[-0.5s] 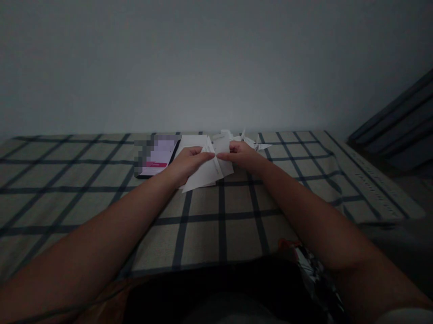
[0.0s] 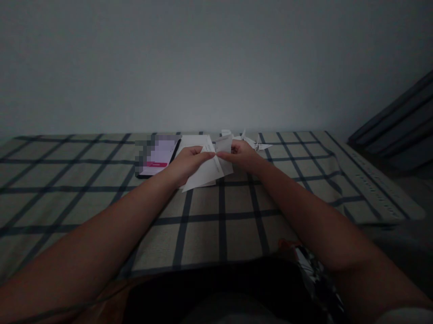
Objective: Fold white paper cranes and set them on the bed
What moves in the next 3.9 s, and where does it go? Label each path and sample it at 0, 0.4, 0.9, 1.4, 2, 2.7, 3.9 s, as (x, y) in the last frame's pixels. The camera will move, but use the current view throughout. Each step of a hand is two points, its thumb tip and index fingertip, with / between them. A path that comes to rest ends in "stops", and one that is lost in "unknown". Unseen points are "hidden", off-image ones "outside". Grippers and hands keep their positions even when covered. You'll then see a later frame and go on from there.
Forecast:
narrow white paper strip: (225, 151) (225, 150) (225, 150) (224, 149) (223, 148) (224, 146) (222, 141)

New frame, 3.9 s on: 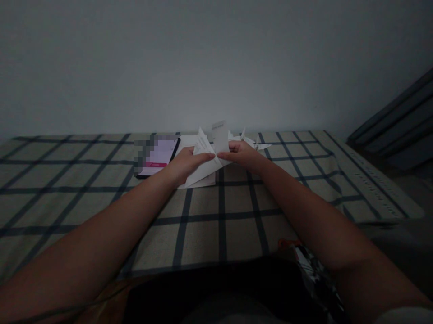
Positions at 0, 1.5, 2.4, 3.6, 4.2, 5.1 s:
white printed paper folded into a triangle: (204, 164) (202, 153) (202, 151) (206, 160) (207, 162) (207, 164)
narrow white paper strip: (221, 141) (221, 139) (222, 138) (218, 143) (217, 131) (223, 140)
left hand: (217, 157)/(216, 150) (217, 158)/(216, 147) (216, 158)/(215, 147) (217, 154)/(211, 154) (217, 155)/(212, 155) (215, 157)/(212, 159)

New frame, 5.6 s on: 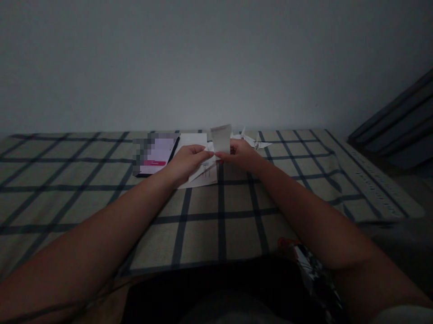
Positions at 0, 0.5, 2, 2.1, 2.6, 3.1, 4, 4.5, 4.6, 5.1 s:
white printed paper folded into a triangle: (206, 164) (206, 164) (203, 167) (203, 167) (204, 166) (204, 166) (205, 165) (206, 162) (206, 161) (197, 141)
narrow white paper strip: (221, 140) (221, 133) (222, 137) (221, 137) (224, 135) (222, 134) (219, 131) (223, 146) (228, 138) (225, 132)
left hand: (215, 154)/(215, 156) (216, 156)/(214, 157) (214, 158)/(211, 161) (215, 158)/(210, 161) (215, 157)/(213, 158) (214, 158)/(212, 159) (214, 158)/(214, 158) (213, 155)/(214, 157) (213, 154)/(214, 156) (192, 135)/(201, 135)
right hand: (214, 156)/(219, 156) (216, 156)/(220, 157) (215, 159)/(218, 157) (215, 159)/(218, 158) (216, 159)/(220, 158) (215, 159)/(219, 159) (216, 159)/(219, 158) (215, 157)/(222, 157) (215, 158)/(222, 158) (223, 144)/(227, 155)

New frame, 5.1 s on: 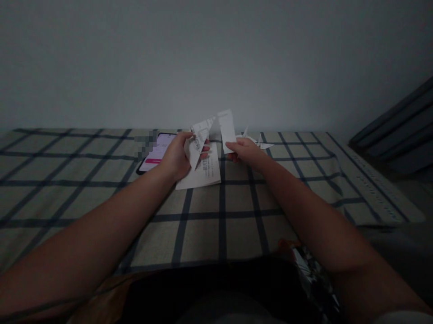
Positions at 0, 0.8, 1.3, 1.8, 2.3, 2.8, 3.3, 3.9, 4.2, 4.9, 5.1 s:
white printed paper folded into a triangle: (200, 140) (200, 142) (198, 141) (202, 140) (215, 144) (218, 143) (214, 138) (219, 142) (220, 149) (220, 153) (221, 154)
narrow white paper strip: (227, 131) (224, 140) (228, 145) (225, 141) hidden hidden hidden hidden hidden hidden hidden
left hand: (195, 134)/(204, 134) (199, 143)/(206, 134) (193, 140)/(203, 132) (197, 140)/(205, 131) (208, 144)/(214, 140) (212, 147)/(216, 139) (209, 148)/(211, 142) (219, 151)/(216, 152) (219, 157)/(217, 158) (220, 157)/(219, 162) (220, 157)/(219, 165)
right hand: (225, 144)/(229, 155) (229, 147)/(235, 160) (231, 150)/(238, 161) (223, 143)/(228, 150) (220, 148)/(222, 153) (225, 142)/(225, 140) (219, 147)/(222, 152) (221, 143)/(224, 138) (221, 143)/(225, 146) (221, 142)/(223, 148) (221, 143)/(223, 150)

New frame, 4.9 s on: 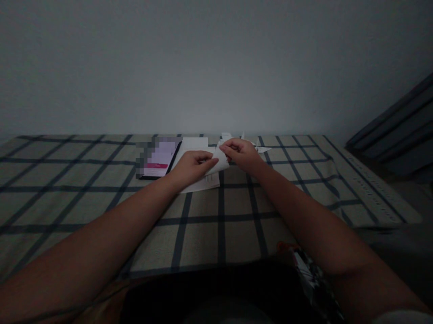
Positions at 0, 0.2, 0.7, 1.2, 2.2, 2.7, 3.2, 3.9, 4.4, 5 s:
white printed paper folded into a triangle: (219, 157) (220, 159) (213, 153) (211, 151) (209, 150) (208, 150) (208, 149) (211, 146) (214, 143) (214, 143)
left hand: (219, 161)/(218, 166) (219, 162)/(218, 169) (214, 154)/(213, 162) (214, 154)/(211, 159) (217, 160)/(214, 162) (217, 159)/(214, 162) (219, 161)/(214, 165) (220, 160)/(212, 166) (222, 161)/(212, 165) (221, 159)/(211, 162)
right hand: (219, 147)/(221, 153) (219, 147)/(222, 154) (217, 152)/(219, 155) (218, 152)/(221, 158) (219, 153)/(222, 160) (216, 156)/(222, 162) (217, 155)/(221, 161) (218, 152)/(224, 159) stops

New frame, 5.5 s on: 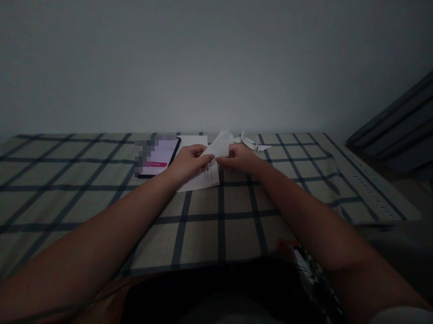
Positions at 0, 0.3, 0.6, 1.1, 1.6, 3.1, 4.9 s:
white printed paper folded into a triangle: (219, 148) (210, 146) (210, 147) (214, 145) (212, 141) (222, 136) (216, 154)
left hand: (216, 158)/(212, 158) (217, 158)/(213, 160) (218, 161)/(216, 161) (216, 158)/(214, 161) (213, 156)/(211, 157) (203, 150)/(207, 146) (209, 142)/(213, 151)
right hand: (217, 161)/(219, 161) (216, 158)/(219, 159) (217, 160)/(219, 161) (219, 157)/(223, 159) (220, 152)/(223, 155) (223, 146)/(229, 151) (223, 150)/(220, 156)

